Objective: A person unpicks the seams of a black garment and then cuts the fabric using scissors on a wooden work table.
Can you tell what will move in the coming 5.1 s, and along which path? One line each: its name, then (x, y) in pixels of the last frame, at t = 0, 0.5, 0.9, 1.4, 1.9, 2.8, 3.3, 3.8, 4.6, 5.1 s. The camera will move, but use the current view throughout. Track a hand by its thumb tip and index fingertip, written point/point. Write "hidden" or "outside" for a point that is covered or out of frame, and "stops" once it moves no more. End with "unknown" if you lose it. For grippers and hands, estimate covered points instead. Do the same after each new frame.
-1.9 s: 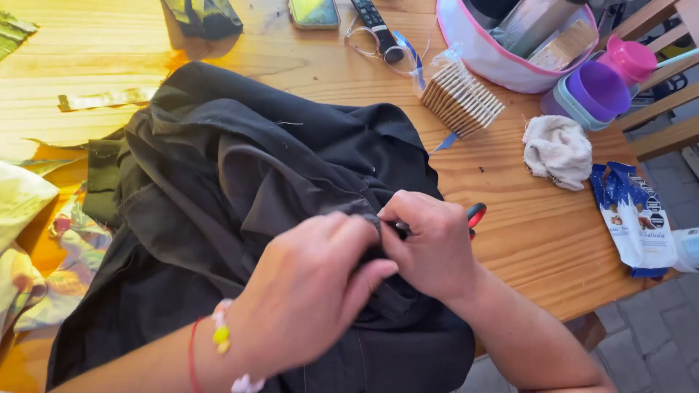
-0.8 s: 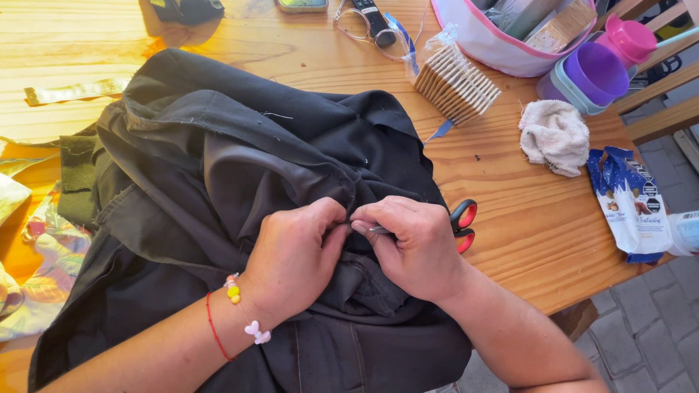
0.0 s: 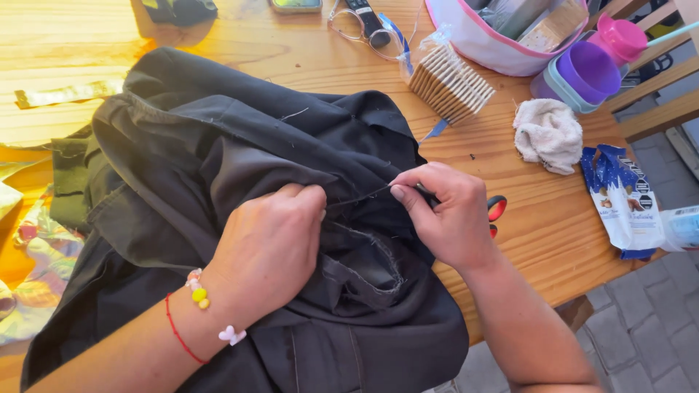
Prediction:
red and black scissors: (478, 210) (440, 211) (474, 214) (507, 257) (476, 222) (474, 213) (475, 214) (475, 220) (470, 216) (479, 221)
left hand: (309, 213)/(301, 231) (345, 209)/(344, 216) (359, 239)/(355, 244) (353, 232)/(346, 237) (354, 232)/(345, 240) (356, 233)/(341, 244) (353, 235)/(338, 244) (346, 242)/(339, 249) (343, 244)/(335, 250) (344, 247)/(333, 252)
right hand: (395, 185)/(394, 191) (391, 196)/(393, 202) (386, 186)/(386, 192) (436, 185)/(440, 121) (387, 214)/(395, 227) (381, 208)/(395, 223) (384, 206)/(396, 221) (381, 217)/(400, 224) (387, 217)/(386, 223) (388, 214)/(400, 227)

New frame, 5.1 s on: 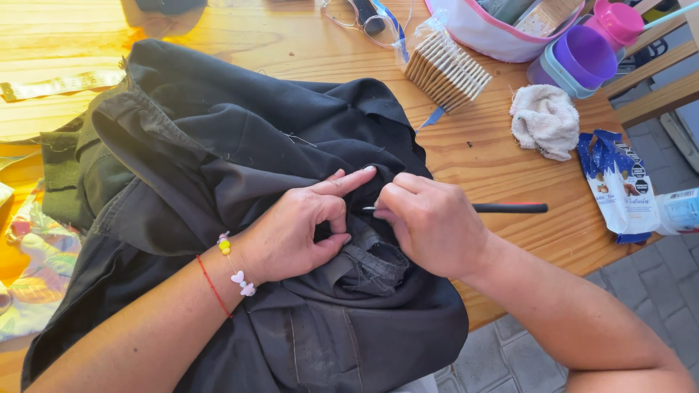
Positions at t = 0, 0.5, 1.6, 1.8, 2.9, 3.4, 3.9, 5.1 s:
black garment: (247, 210) (247, 210) (247, 210) (249, 209) (249, 209) (257, 224) (280, 225) (254, 241)
red and black scissors: (475, 207) (468, 210) (478, 204) (471, 209) (476, 207) (448, 194) (468, 180) (439, 220)
left hand: (340, 236)/(329, 242) (340, 239)/(330, 244) (341, 244)/(328, 245) (343, 246)/(327, 246) (347, 245)/(330, 250) (313, 180)/(302, 191) (187, 152)/(196, 163) (360, 258)/(340, 252)
right hand: (384, 203)/(396, 215) (368, 206)/(390, 213) (375, 204)/(400, 211) (372, 212)/(394, 214) (375, 200)/(388, 202) (376, 186)/(353, 187) (396, 183)/(379, 186) (366, 233)/(373, 237)

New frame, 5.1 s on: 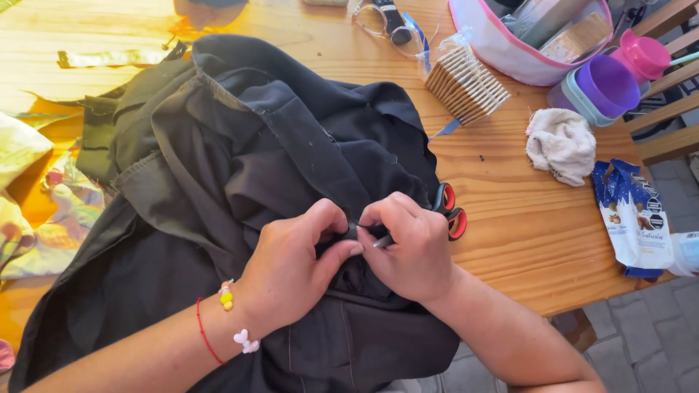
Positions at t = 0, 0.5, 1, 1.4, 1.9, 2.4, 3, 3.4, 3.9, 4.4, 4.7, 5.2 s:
black garment: (257, 213) (249, 207) stops
red and black scissors: (437, 216) (437, 212) (432, 212) (432, 210) (433, 210) (440, 207) (442, 204) (451, 206) (461, 210) (464, 203) (452, 201) (451, 213)
left hand: (355, 245)/(338, 235) (335, 233)/(332, 237) (358, 237)/(341, 236) (337, 227)/(344, 234) (340, 230)/(340, 238) (336, 224)/(352, 228) (339, 223)/(344, 224) (340, 226)/(336, 231) (340, 230)/(334, 236) (337, 224)/(335, 234) (338, 225)/(335, 235) (338, 225)/(330, 240)
right hand: (365, 222)/(371, 225) (361, 218)/(364, 219) (351, 224)/(357, 224) (360, 217)/(357, 217) (368, 217)/(356, 219) (372, 210)/(368, 210) (375, 206)/(361, 205) (386, 197)/(368, 195) (405, 192)/(375, 164) (400, 207)/(376, 206) (379, 202)/(379, 215) (370, 208)/(387, 223)

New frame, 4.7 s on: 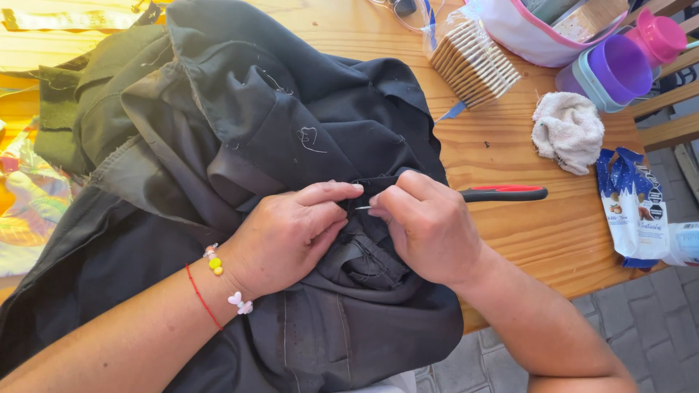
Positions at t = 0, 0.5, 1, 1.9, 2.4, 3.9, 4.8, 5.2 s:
red and black scissors: (464, 196) (463, 209) (467, 205) (471, 209) (470, 210) (471, 211) (469, 208) (455, 200)
left hand: (339, 221)/(336, 230) (340, 220)/(330, 236) (338, 219)/(327, 237) (334, 231)/(327, 243) (333, 232)/(323, 245) (332, 244)/(327, 247) (331, 242)/(325, 247) (338, 242)/(322, 248)
right hand: (384, 196)/(383, 210) (373, 201)/(392, 219) (377, 198)/(383, 216) (379, 206)/(366, 203) (373, 204)/(372, 210) (369, 209)/(395, 226) (394, 211)/(394, 229) (376, 202)/(349, 202)

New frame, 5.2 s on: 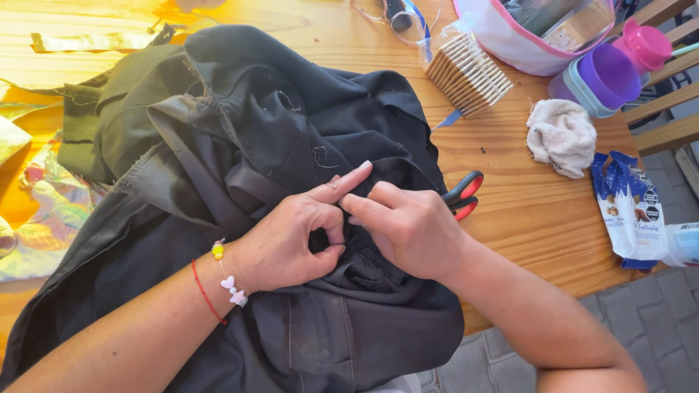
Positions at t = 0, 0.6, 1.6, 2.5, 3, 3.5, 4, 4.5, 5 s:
black garment: (251, 210) (248, 181) (281, 179) (252, 174) (203, 175) (202, 171) (197, 166) (229, 160) (239, 163)
red and black scissors: (448, 203) (447, 190) (448, 171) (453, 176) (473, 196) (484, 212) (475, 200) (494, 199) (504, 202)
left hand: (337, 246)/(322, 251) (353, 234)/(345, 215) (273, 137)/(329, 81) (152, 191)/(182, 170) (405, 213)/(388, 197) (362, 187)/(367, 189) (388, 196)/(383, 199) (376, 180)/(379, 178) (393, 191)/(381, 192)
right hand: (373, 207)/(347, 207) (377, 206)/(356, 196) (396, 204)/(380, 192) (420, 160)/(417, 156) (382, 199)/(419, 210) (396, 190)/(397, 176) (398, 185)/(404, 186) (414, 160)/(414, 167) (425, 158)/(422, 167)

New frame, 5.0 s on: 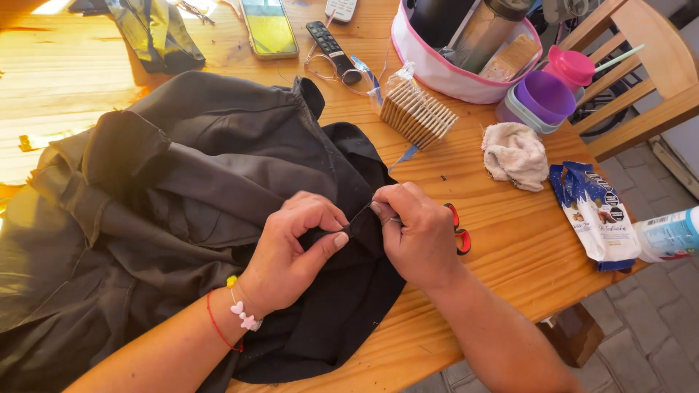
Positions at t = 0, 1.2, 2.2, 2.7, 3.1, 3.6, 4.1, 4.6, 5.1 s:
black garment: (202, 229) (177, 229) (199, 244) (197, 245) (183, 257) (210, 233) stops
red and black scissors: (453, 229) (450, 190) hidden hidden hidden (422, 376) (413, 360) (414, 348) (417, 345)
left hand: (348, 234)/(337, 236) (333, 239)/(327, 246) (353, 288)/(347, 289) (362, 283)/(360, 285) (356, 274)/(353, 281) (339, 280)/(340, 284) (328, 282)/(337, 284) (329, 282)/(332, 287) (323, 282)/(331, 288)
right hand: (377, 198)/(376, 207) (466, 171)/(461, 168) unknown

